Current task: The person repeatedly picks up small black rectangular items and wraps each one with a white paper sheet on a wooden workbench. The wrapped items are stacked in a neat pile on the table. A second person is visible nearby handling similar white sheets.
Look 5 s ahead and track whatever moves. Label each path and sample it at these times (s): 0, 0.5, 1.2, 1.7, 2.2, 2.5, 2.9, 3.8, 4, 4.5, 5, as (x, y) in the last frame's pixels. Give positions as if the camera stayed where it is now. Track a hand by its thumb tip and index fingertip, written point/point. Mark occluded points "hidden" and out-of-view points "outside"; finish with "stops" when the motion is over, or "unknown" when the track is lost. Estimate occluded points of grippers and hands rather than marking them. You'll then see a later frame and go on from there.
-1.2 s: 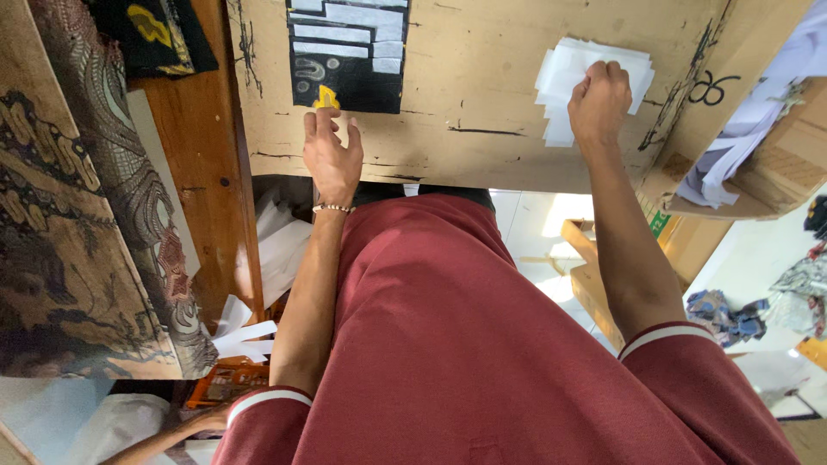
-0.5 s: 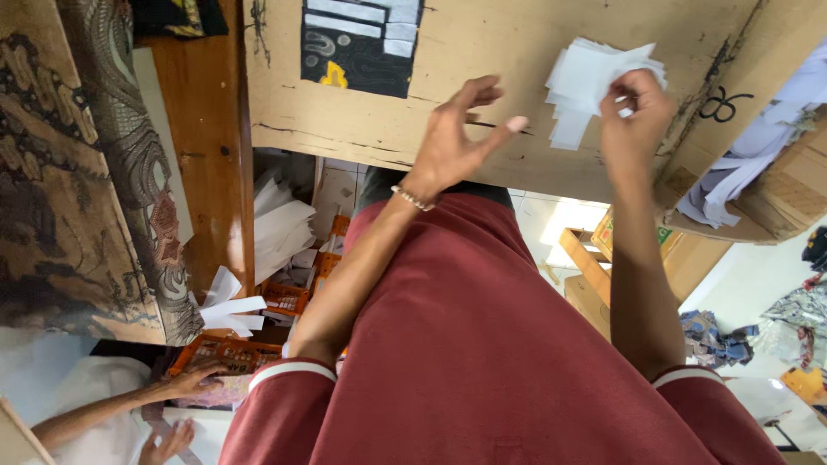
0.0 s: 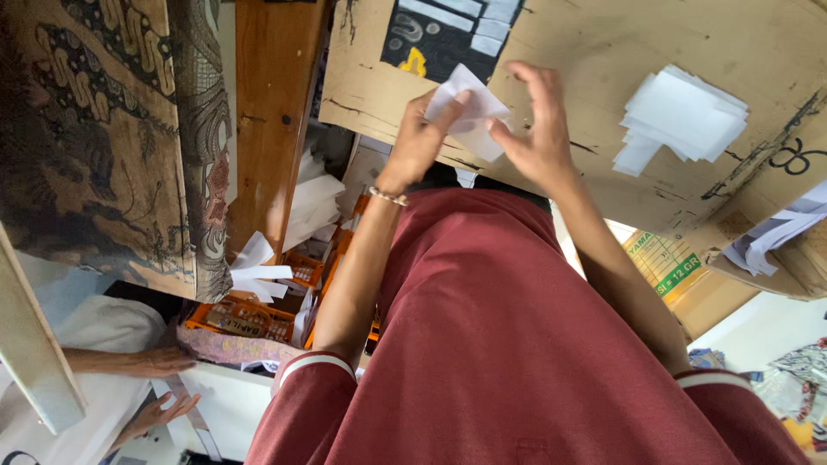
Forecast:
white paper sheet: (467, 111) (425, 48) (432, 32) (433, 12) (433, 12) (433, 12) (433, 12) (433, 12) (433, 12) hidden hidden
black fabric piece with yellow motif: hidden hidden hidden hidden hidden hidden hidden (429, 102) (427, 89) (436, 59) (433, 56)
left hand: (466, 98)/(475, 99) (412, 43)/(411, 34) (414, 33)/(388, 2) (399, 58)/(373, 32) (384, 100)/(364, 81) (387, 89)/(367, 69) (451, 47)/(428, 14) (420, 87)/(422, 101) (408, 65)/(403, 72) (395, 32)/(379, 11) (374, 46)/(352, 22)
right hand: (491, 122)/(503, 83) (472, 75)/(473, 68) (485, 71)/(505, 40) outside unknown

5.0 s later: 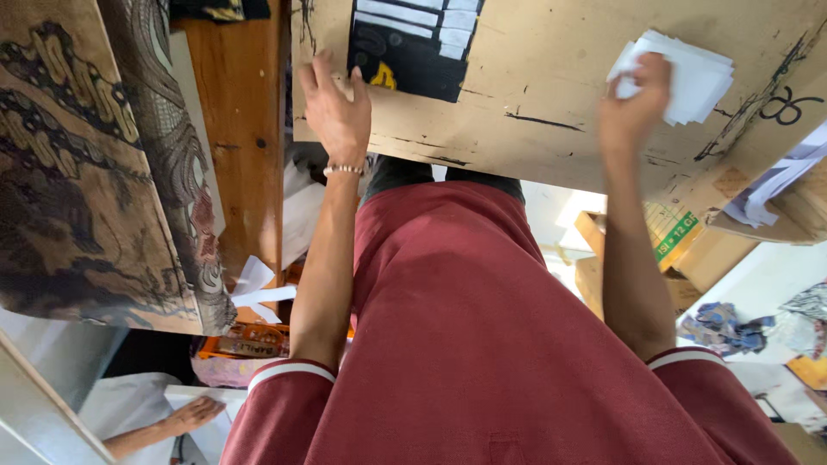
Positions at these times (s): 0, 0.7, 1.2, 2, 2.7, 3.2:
white paper sheet: (678, 75) (678, 75) (739, 84) (429, 111) (421, 65) (420, 62)
left hand: (357, 71)/(330, 51) (431, 96)/(420, 72) (530, 123)/(523, 69) (415, 102)/(423, 109) (389, 55)/(373, 37) (383, 56)/(368, 35)
right hand: (621, 77)/(630, 61) (693, 82)/(695, 82) (743, 89)/(743, 85) (455, 120)/(456, 116) (468, 73)/(474, 55) (458, 72)/(464, 57)

